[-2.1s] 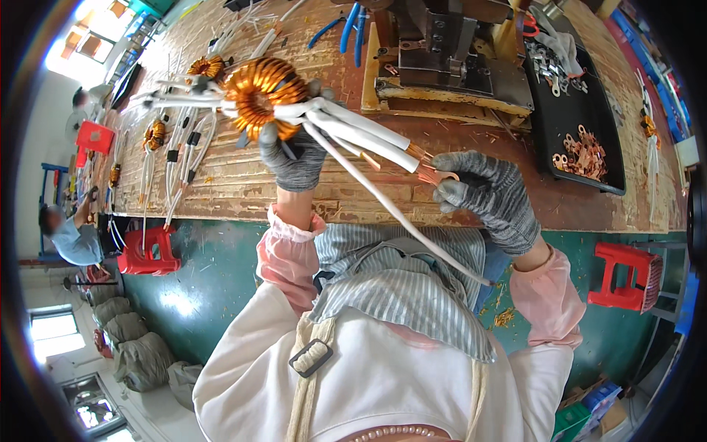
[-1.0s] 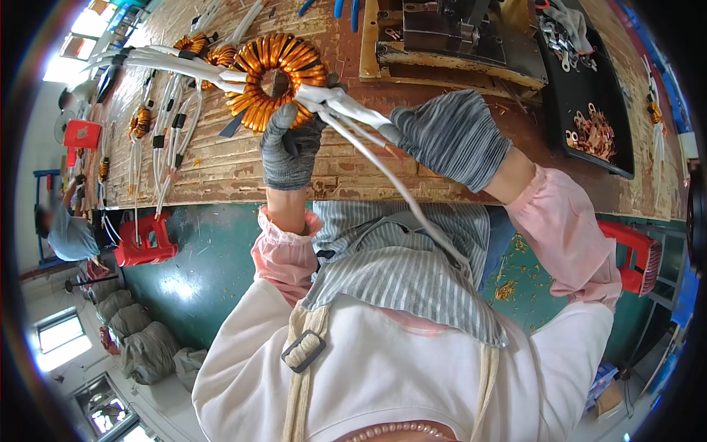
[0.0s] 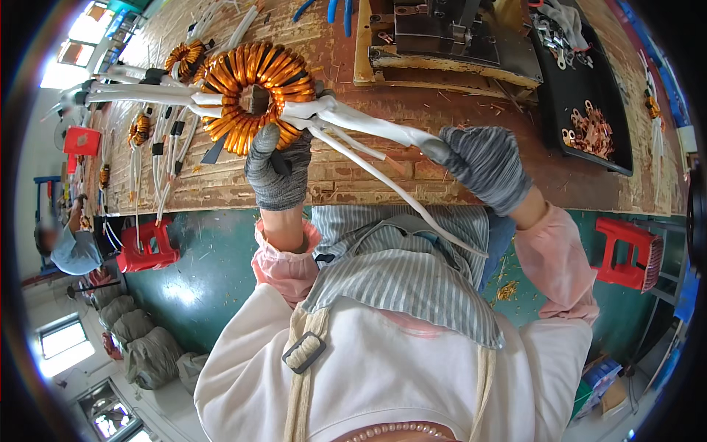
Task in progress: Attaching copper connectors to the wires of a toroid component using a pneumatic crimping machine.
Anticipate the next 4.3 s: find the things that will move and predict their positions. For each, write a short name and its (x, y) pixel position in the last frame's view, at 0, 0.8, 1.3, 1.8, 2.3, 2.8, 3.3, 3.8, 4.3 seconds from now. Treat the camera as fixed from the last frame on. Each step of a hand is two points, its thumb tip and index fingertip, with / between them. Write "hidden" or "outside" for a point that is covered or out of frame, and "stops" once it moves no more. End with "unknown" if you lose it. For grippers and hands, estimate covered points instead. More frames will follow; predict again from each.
copper-wound toroid with white leads: (256, 97) (255, 102) (253, 98) (244, 101) (227, 109) (280, 83) (235, 63) (248, 58) (256, 58)
copper ring connector: hidden hidden hidden hidden (472, 136) (472, 136) (466, 133) (499, 111) (455, 111)
left hand: (265, 128)/(277, 88) (280, 138)/(261, 97) (276, 137)/(260, 117) (258, 146)/(246, 82) (241, 151)/(239, 83) (255, 152)/(342, 88) (255, 92)/(275, 55) (252, 87)/(281, 53) (256, 85)/(287, 52)
right hand: (431, 152)/(453, 148) (351, 137)/(364, 114) (357, 138)/(357, 115) (351, 143)/(362, 139) (411, 184)/(432, 163) (447, 211)/(442, 182) (482, 131)/(488, 125) (504, 123)/(508, 104) (472, 121)/(467, 101)

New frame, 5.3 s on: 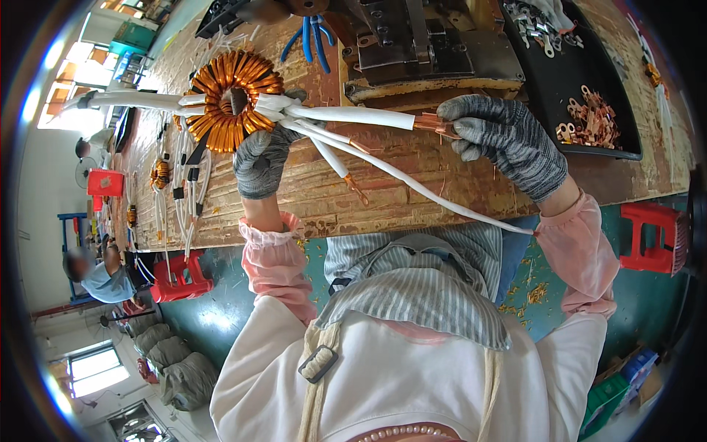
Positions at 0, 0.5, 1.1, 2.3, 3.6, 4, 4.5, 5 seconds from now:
copper-wound toroid with white leads: (234, 101) (232, 91) (272, 129) (300, 163) (305, 196) (309, 193) (314, 196) (315, 208)
copper ring connector: (447, 129) (425, 123) (419, 154) (461, 150) stops
left hand: (260, 139)/(271, 91) (250, 117)/(269, 80) (274, 137)/(293, 127) (313, 155)/(338, 127) (358, 219)/(371, 205) (368, 215)/(366, 193) (366, 226)/(371, 199) (378, 229)/(381, 203)
right hand: (465, 122)/(447, 113) (440, 127)/(423, 108) (433, 162)/(420, 141) (381, 190)/(390, 187) (445, 245)/(449, 222) (421, 235)/(408, 236) (405, 244)/(410, 235) (414, 228)/(414, 219)

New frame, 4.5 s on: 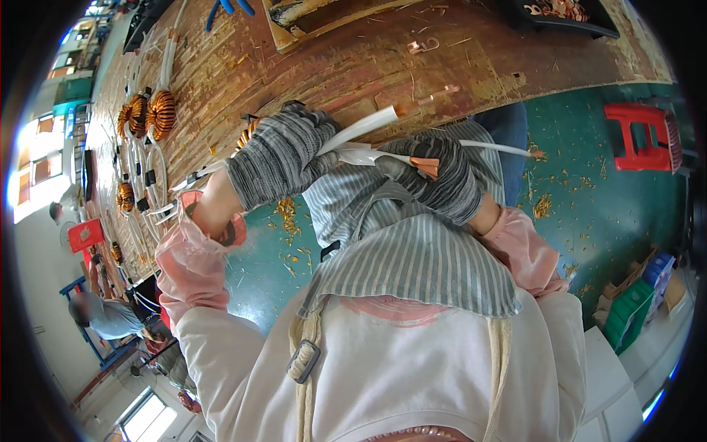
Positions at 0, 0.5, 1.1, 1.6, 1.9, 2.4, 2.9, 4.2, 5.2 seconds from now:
copper-wound toroid with white leads: (265, 144) (267, 154) (268, 144) (265, 152) (266, 152) (268, 152) (271, 151) (265, 143) (216, 105)
copper ring connector: (423, 45) (423, 45) (423, 45) (423, 45) (423, 53) (508, 100) (451, 142) (426, 135) (404, 8)
left hand: (335, 159)/(332, 129) (349, 156)/(345, 128) (365, 172)/(366, 131) (372, 157)/(379, 128) (383, 159)/(392, 131) (403, 159)/(414, 133) (414, 158)/(428, 136) (299, 167)/(318, 148) (309, 67)/(301, 56)
right hand: (387, 167)/(390, 157) (392, 143)/(389, 135) (401, 153)/(401, 134) (475, 94)/(465, 88) (423, 51)/(422, 32) (513, 109)/(508, 93) (464, 147)/(459, 130) (442, 136)/(436, 123) (416, 1)/outside

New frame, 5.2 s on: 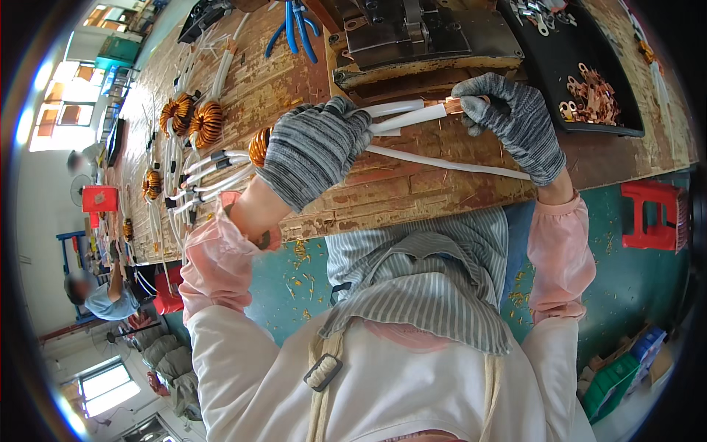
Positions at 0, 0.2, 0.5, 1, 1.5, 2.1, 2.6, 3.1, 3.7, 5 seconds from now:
copper-wound toroid with white leads: (271, 149) (265, 149) (269, 146) (270, 137) (277, 134) (269, 123) (264, 119) (265, 119) (269, 117) (299, 152)
copper ring connector: (455, 105) (444, 97) (440, 81) (433, 46) (431, 34) (424, 26) (422, 25) (413, 30) (418, 29) (467, 144)
left hand: (361, 137)/(354, 123) (348, 120)/(337, 107) (361, 119)/(348, 103) (351, 95)/(339, 78) (340, 80)/(335, 61) (323, 71)/(323, 52) (316, 72)/(321, 53) (315, 70)/(321, 58) (316, 72)/(319, 55) (319, 168)/(312, 122)
right hand: (468, 101)/(457, 94) (458, 99)/(447, 89) (457, 79)/(444, 69) (451, 46)/(439, 31) (455, 27)/(441, 15) (437, 15)/(424, 12) (433, 14)/(427, 14) (463, 0)/(457, 3) (487, 1)/outside (503, 139)/(506, 115)

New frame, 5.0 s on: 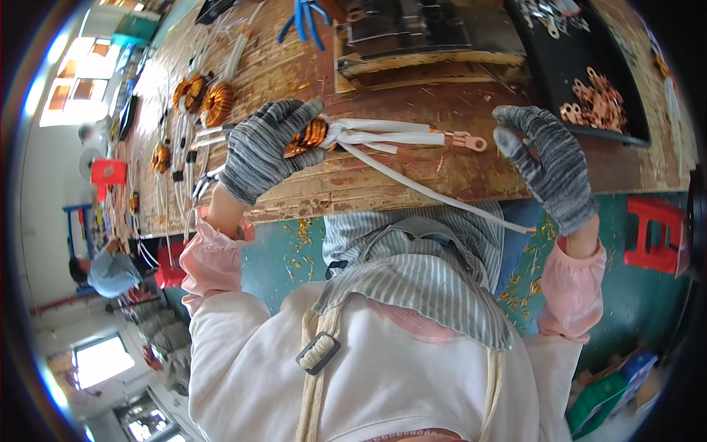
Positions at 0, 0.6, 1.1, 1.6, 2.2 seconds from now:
copper-wound toroid with white leads: (303, 136) (316, 187) (600, 316) hidden hidden
left hand: (320, 153)/(317, 108) (299, 193)/(285, 163) (468, 341)/(495, 330) (385, 200)/(396, 179) (230, 120)/(210, 112)
right hand: (501, 138)/(507, 115) (398, 202)/(398, 182) (606, 290)/(595, 280) unknown

